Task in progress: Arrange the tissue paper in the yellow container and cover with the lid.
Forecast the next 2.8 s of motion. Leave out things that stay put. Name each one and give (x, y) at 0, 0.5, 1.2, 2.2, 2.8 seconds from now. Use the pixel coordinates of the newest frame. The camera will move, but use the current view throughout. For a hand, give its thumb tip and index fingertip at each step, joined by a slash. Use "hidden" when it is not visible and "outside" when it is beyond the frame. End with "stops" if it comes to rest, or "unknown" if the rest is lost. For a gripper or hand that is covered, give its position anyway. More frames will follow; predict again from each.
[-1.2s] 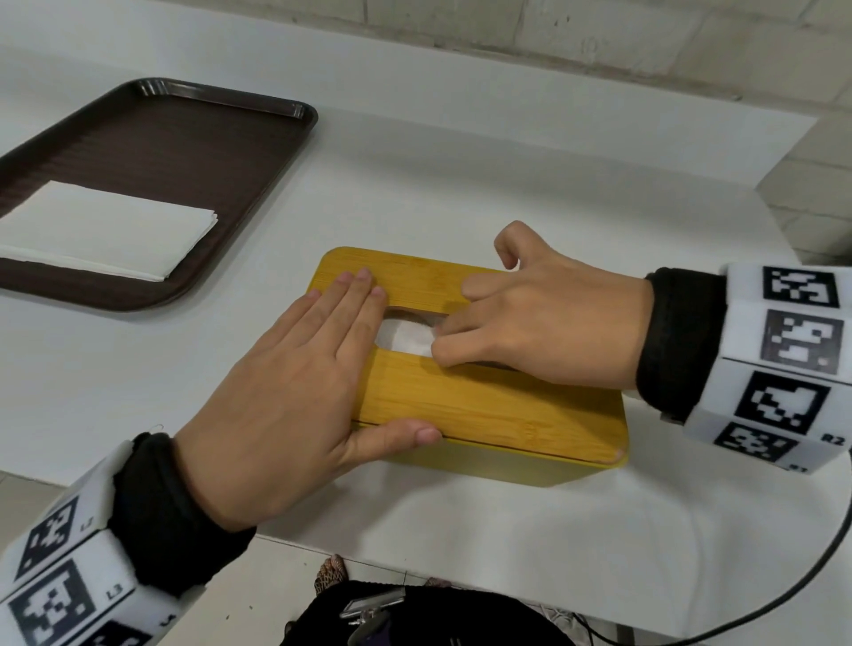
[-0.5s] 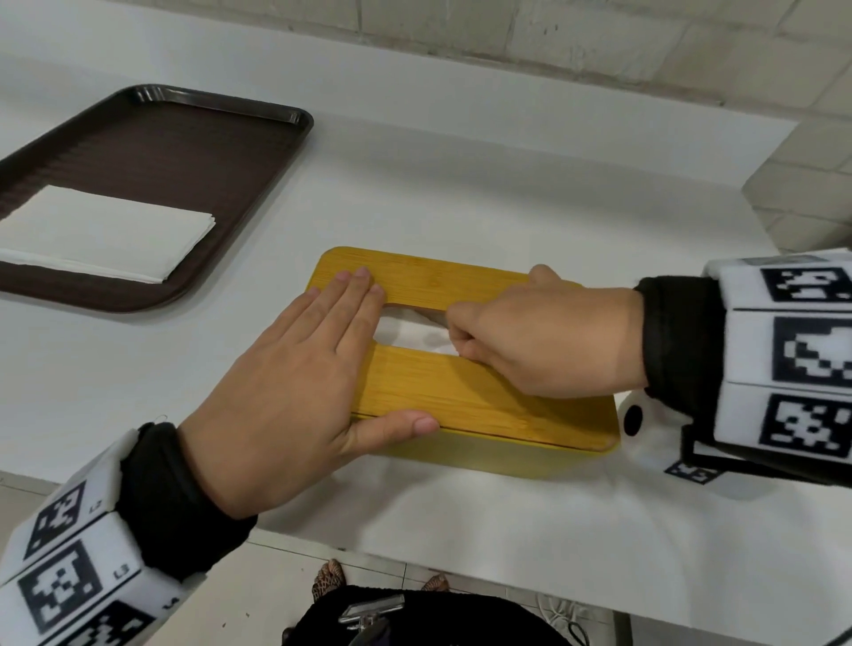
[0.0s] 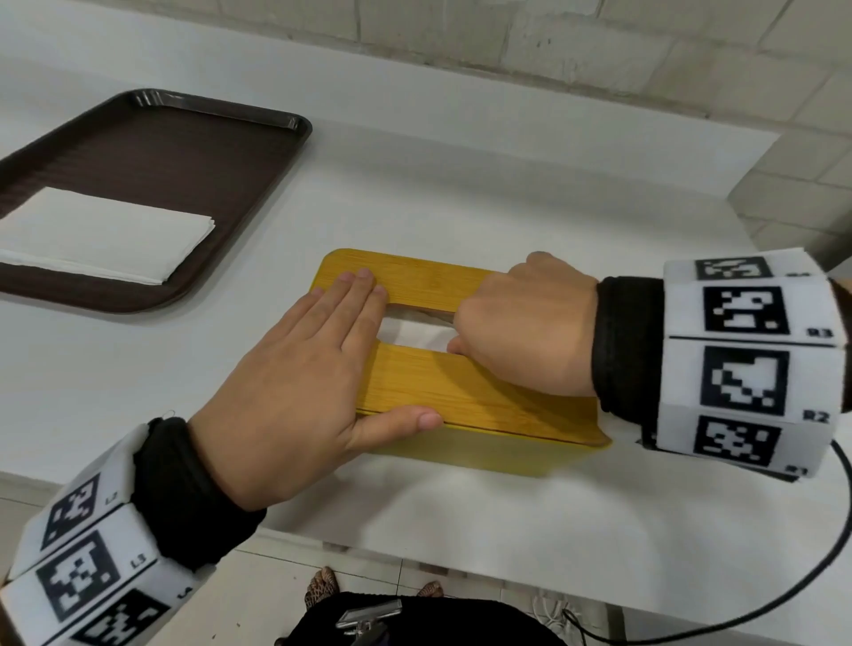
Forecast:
white tissue sheet: (421, 332) (424, 332) (421, 329) (451, 331) (457, 300)
left hand: (434, 392)/(360, 316) (434, 386)/(359, 324) (418, 412)/(400, 264) (424, 345)/(422, 332) (401, 267)/(396, 268)
right hand: (455, 322)/(490, 341) (452, 341)/(467, 348) (440, 345)/(449, 344) (475, 336)/(492, 336) (520, 288)/(511, 295)

